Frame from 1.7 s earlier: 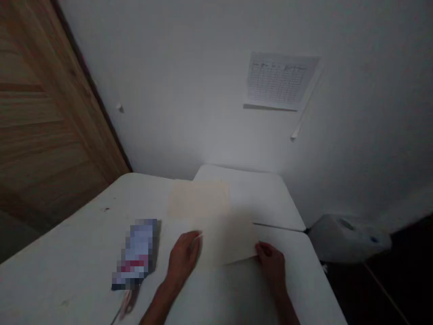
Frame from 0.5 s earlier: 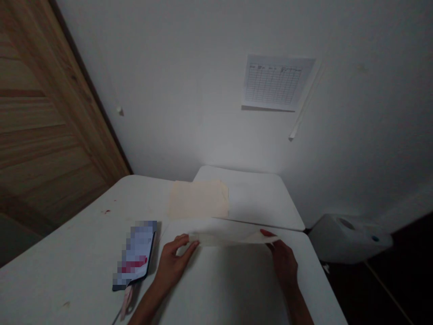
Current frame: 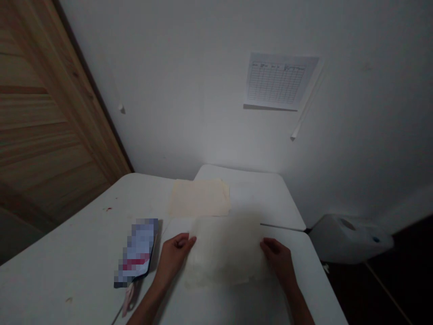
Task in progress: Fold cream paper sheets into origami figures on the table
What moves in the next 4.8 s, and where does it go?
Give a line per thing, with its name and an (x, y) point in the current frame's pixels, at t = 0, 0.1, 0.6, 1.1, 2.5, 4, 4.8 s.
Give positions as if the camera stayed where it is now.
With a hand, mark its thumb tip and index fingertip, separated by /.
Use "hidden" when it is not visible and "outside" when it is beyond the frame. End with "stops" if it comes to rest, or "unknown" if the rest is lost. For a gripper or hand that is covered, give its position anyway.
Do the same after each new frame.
cream paper sheet: (227, 251) (228, 254) (226, 258) (221, 258) (225, 257) stops
left hand: (197, 238)/(192, 244) (198, 241)/(194, 246) (209, 248)/(209, 237) (240, 260)/(243, 240) (215, 261)/(218, 240) (218, 266)/(228, 256) (224, 266)/(225, 243)
right hand: (262, 243)/(262, 241) (261, 245)/(262, 244) (259, 249)/(258, 244) (256, 249)/(257, 244) (217, 256)/(215, 237) (257, 238)/(261, 230) (254, 259)/(258, 245)

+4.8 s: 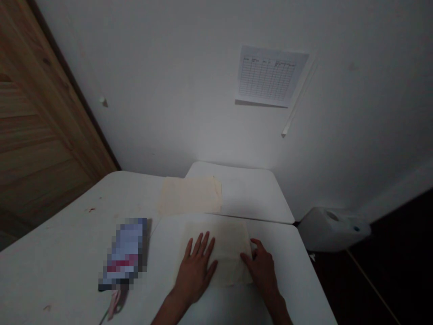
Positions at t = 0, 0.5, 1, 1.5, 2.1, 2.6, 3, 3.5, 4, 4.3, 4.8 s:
cream paper sheet: (217, 254) (219, 252) (217, 251) (213, 251) (221, 261) (225, 268) (227, 276) (230, 281) stops
left hand: (215, 262)/(217, 239) (193, 250)/(187, 235) (200, 243)/(197, 251) (208, 239)/(205, 244) (213, 250)/(214, 253) (211, 243)/(209, 247) (212, 247)/(210, 249) (211, 243)/(208, 243) stops
right hand: (245, 253)/(249, 240) (248, 251)/(248, 251) (254, 244)/(241, 246) (229, 267)/(225, 254) (228, 246)/(229, 231) (229, 247)/(233, 237) (229, 251)/(231, 240) stops

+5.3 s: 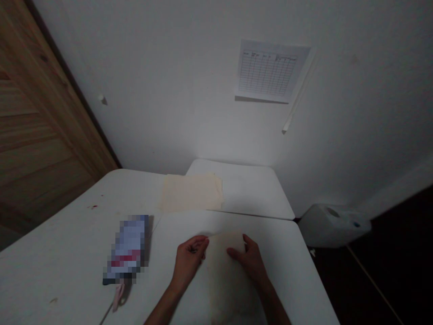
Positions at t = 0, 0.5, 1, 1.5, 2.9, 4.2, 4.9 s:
cream paper sheet: (231, 278) (228, 279) (223, 276) (218, 266) (218, 262) (217, 255) (217, 253)
left hand: (210, 240)/(209, 241) (211, 240)/(210, 243) (207, 239)/(207, 241) (204, 232)/(206, 231) (206, 230)/(206, 230) (202, 238)/(207, 224) (203, 237)/(206, 223)
right hand: (228, 249)/(232, 238) (231, 237)/(230, 239) (236, 234)/(235, 238) (234, 232)/(234, 234) (235, 237)/(231, 231) (235, 243)/(233, 227) (235, 252)/(233, 225)

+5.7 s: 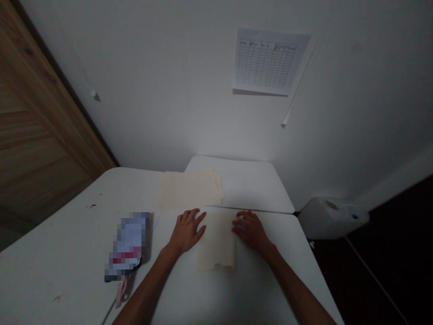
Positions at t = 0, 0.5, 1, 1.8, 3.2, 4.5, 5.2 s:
left hand: (204, 226)/(207, 214) (204, 226)/(207, 214) (204, 226)/(207, 214) (204, 226)/(207, 214) (230, 274)/(236, 251) (200, 233)/(202, 225) (214, 247)/(216, 227)
right hand: (234, 229)/(232, 224) (234, 230)/(231, 232) (235, 254)/(232, 229) (238, 270)/(232, 228) (237, 270)/(229, 222) (237, 255)/(238, 240) (220, 239)/(216, 224)

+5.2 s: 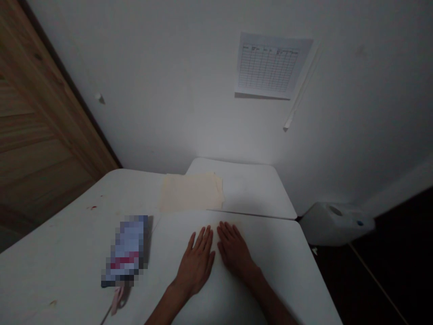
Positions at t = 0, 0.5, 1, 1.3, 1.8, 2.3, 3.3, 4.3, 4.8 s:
cream paper sheet: (218, 244) (218, 243) (215, 244) (218, 245) (221, 244) (223, 252) (226, 243) (225, 241) (225, 247)
left hand: (214, 253)/(216, 232) (214, 251)/(219, 231) (210, 252)/(211, 231) (209, 253)/(209, 232) (210, 252)/(207, 232) (209, 243)/(208, 231) (212, 234)/(212, 237) (212, 236)/(209, 239) (209, 236)/(211, 238)
right hand: (220, 244)/(216, 229) (217, 247)/(216, 228) (219, 246)/(219, 227) (232, 242)/(232, 224) (246, 240)/(248, 229) (244, 247)/(243, 229) (242, 234)/(243, 225) (241, 236)/(241, 238) (241, 237)/(241, 242)

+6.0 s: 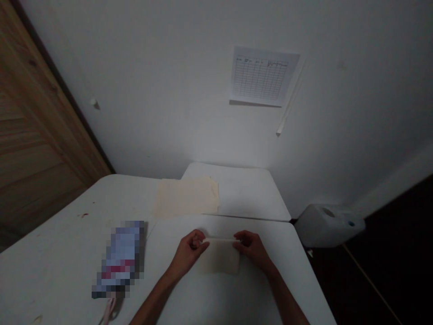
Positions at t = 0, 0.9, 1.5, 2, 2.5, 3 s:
cream paper sheet: (221, 255) (221, 257) (222, 259) (223, 258) (227, 250) (228, 245)
left hand: (209, 242)/(204, 242) (211, 244)/(208, 239) (211, 240)/(211, 238) (212, 243)/(213, 238) (226, 265)/(232, 259) (222, 244)/(224, 246)
right hand: (234, 244)/(235, 239) (231, 243)/(230, 243) (231, 244)/(230, 244) (232, 241)/(232, 242) (234, 238)/(233, 241) (245, 227)/(234, 232)

